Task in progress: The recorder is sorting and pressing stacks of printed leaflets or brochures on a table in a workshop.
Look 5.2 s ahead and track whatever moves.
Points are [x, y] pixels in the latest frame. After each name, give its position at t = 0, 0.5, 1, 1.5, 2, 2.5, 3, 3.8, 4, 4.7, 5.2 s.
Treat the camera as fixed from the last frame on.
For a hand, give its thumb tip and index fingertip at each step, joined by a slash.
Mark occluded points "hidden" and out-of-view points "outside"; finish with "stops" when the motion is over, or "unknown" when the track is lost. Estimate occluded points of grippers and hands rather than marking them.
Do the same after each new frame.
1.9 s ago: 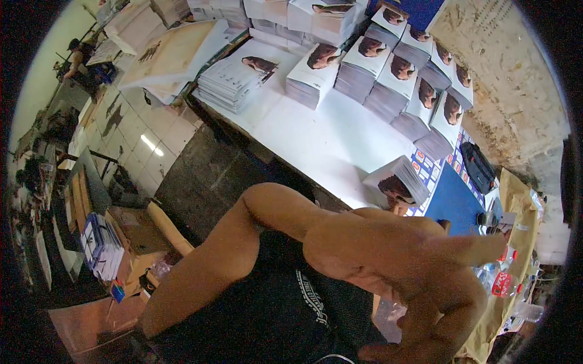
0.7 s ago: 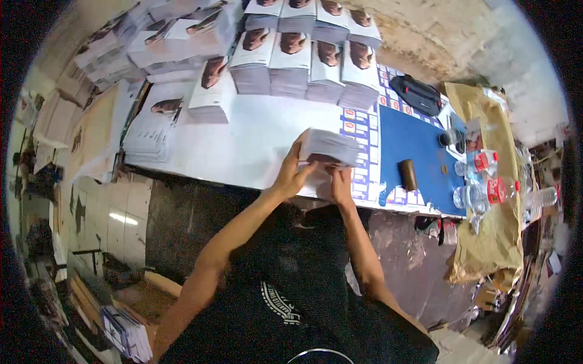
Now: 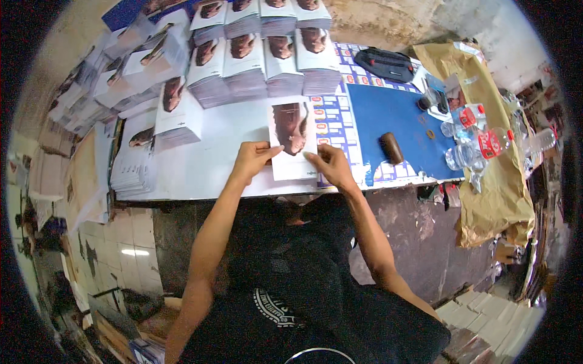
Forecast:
stack of folded white brochures: [291, 138] [293, 146] [296, 145] [297, 150] [297, 145] [295, 147] [295, 147] [293, 146] [303, 141] [287, 128] [290, 131]
brown wooden pressing block: [392, 147] [392, 147] [312, 157] [308, 108] [317, 183] [284, 148] [286, 108] [309, 109] [336, 109] [340, 98] [340, 98]
left hand: [277, 146]/[274, 145] [286, 172]/[284, 155] [288, 174]/[287, 158] [289, 175]/[288, 160] [287, 172]/[286, 155] [297, 190]/[288, 169] [300, 192]/[290, 167] [315, 193]/[308, 170] [289, 150]/[275, 141] [283, 134]/[290, 132] [290, 132]/[269, 136]
right hand: [306, 154]/[311, 156] [320, 150]/[333, 146] [321, 164]/[315, 143] [307, 117]/[306, 101] [317, 190]/[310, 171] [289, 156]/[282, 135] [283, 113]/[280, 98] [304, 110]/[304, 103] [332, 109]/[337, 94] [304, 126]/[297, 124] [299, 130]/[306, 119]

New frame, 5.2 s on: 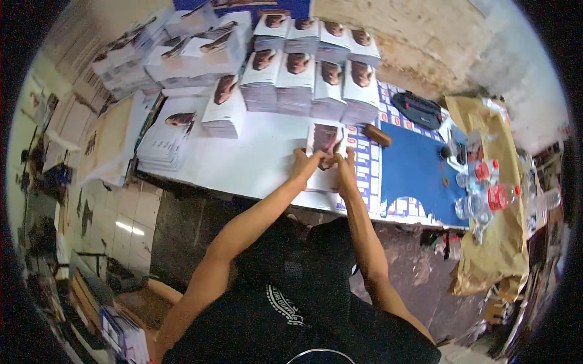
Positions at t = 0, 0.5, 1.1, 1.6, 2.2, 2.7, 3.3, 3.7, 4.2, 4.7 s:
stack of folded white brochures: [325, 151] [323, 164] [323, 165] [311, 167] [217, 92] [210, 97] [228, 95] [231, 90] [195, 110] [225, 95]
left hand: [326, 152]/[305, 151] [309, 180]/[298, 156] [309, 170]/[309, 153] [308, 173]/[306, 164] [216, 90]/[217, 90] [212, 91]/[201, 98] [237, 87]/[235, 86] [240, 87]/[239, 85] [197, 103]/[197, 89] [196, 118]/[212, 111]
right hand: [334, 153]/[341, 145] [331, 185]/[336, 165] [330, 172]/[327, 166] [319, 177]/[319, 163] [322, 158]/[334, 143] [321, 153]/[329, 142] [241, 100]/[238, 107] [239, 87]/[231, 103] [219, 103]/[217, 115] [298, 142]/[297, 142]

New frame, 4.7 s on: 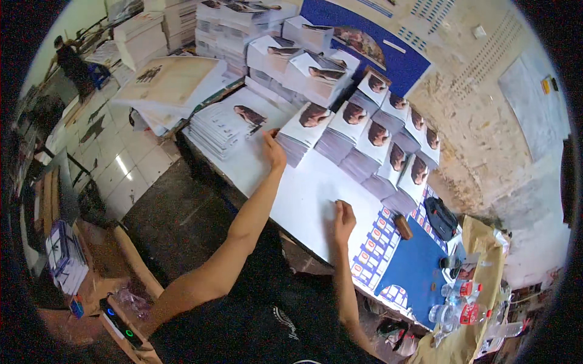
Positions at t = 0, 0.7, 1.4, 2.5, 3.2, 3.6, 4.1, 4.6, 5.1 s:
stack of unfolded printed leaflets: [228, 125] [228, 125] [235, 123] [242, 116] [243, 111] [230, 122] [234, 149] [340, 200] [352, 216]
left hand: [265, 126]/[280, 127] [197, 118]/[203, 117] [200, 146]/[207, 114] [209, 135]/[229, 114] [227, 122]/[235, 99] [220, 121]/[222, 104] [194, 146]/[188, 120] [312, 188]/[323, 159] [342, 191]/[343, 169]
right hand: [340, 200]/[338, 198] [334, 199]/[332, 197] [337, 202]/[334, 200] [338, 200]/[333, 201] [334, 202]/[334, 202] [330, 198]/[330, 198] [294, 207]/[328, 175] [387, 230]/[392, 221] [379, 224]/[383, 222]

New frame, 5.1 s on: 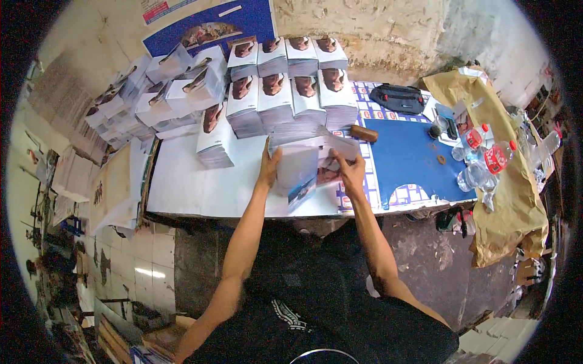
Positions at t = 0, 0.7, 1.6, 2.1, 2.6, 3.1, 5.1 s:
left hand: [276, 152]/[268, 134] [265, 159]/[270, 151] [273, 105]/[302, 109] [265, 117]/[292, 120] [258, 109]/[285, 110] [261, 140]/[281, 138] [293, 187]/[280, 150]
right hand: [329, 151]/[334, 146] [329, 162]/[332, 161] [337, 178]/[334, 176] [334, 157]/[337, 158] [321, 164]/[327, 162] [323, 160]/[336, 151] [315, 152]/[309, 152]

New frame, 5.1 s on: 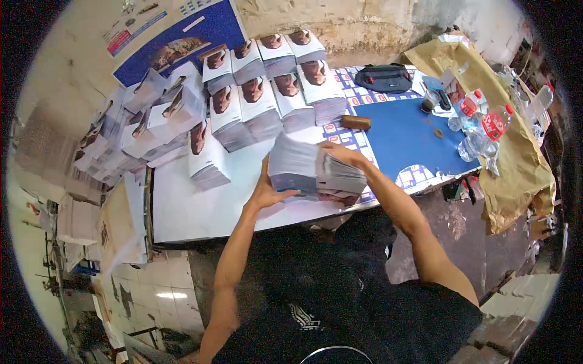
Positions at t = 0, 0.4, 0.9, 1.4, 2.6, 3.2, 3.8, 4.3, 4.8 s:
brown wooden pressing block: [355, 122] [355, 122] [355, 122] [355, 122] [355, 122] [417, 147] [442, 229] [422, 163] [419, 167]
stack of unfolded printed leaflets: [314, 171] [315, 174] [307, 157] [306, 163] [303, 157] [411, 181] [388, 124] [396, 127] [390, 125]
left hand: [298, 190]/[278, 154] [298, 192]/[292, 170] [296, 177]/[284, 163] [285, 179]/[272, 167] [255, 188]/[229, 172] [310, 177]/[302, 155] [362, 108]/[357, 112] [347, 118]/[330, 116] [308, 160]/[302, 160]
right hand: [314, 150]/[308, 151] [340, 156]/[327, 155] [338, 152]/[336, 149] [335, 155]/[335, 149] [329, 161]/[332, 143] [409, 149]/[414, 147] [437, 225]/[438, 224] [413, 161]/[426, 158] [409, 170]/[430, 163]

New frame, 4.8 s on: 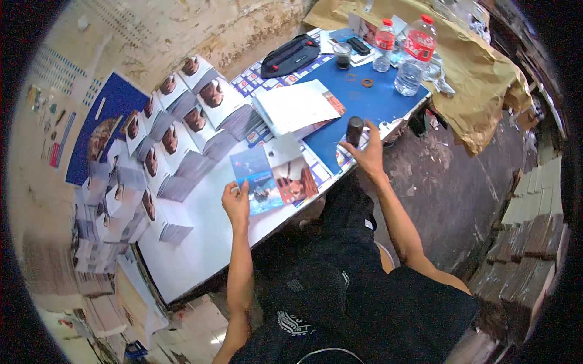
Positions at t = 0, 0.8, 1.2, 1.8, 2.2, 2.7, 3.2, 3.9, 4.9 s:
brown wooden pressing block: [353, 132] [352, 132] [352, 132] [352, 132] [352, 132] [352, 132] [336, 134] [248, 163] [344, 152]
brochure with portrait cover and blue inside: [272, 176] [272, 193] [263, 196] [262, 197] [263, 198] [259, 195] [262, 195] [262, 197] [234, 214]
left hand: [245, 179]/[241, 181] [247, 216]/[238, 214] [246, 215]/[244, 212] [248, 214]/[247, 210] [251, 212]/[243, 207] [270, 213]/[258, 199] [269, 212]/[256, 198] [270, 213]/[257, 199] [263, 224]/[254, 213]
right hand: [346, 138]/[365, 120] [294, 161]/[292, 173] [268, 182]/[266, 175] [267, 198]/[260, 178] [267, 199]/[260, 179] [274, 195]/[269, 172] [328, 148]/[334, 124] [246, 177]/[237, 167] [341, 124]/[340, 134]

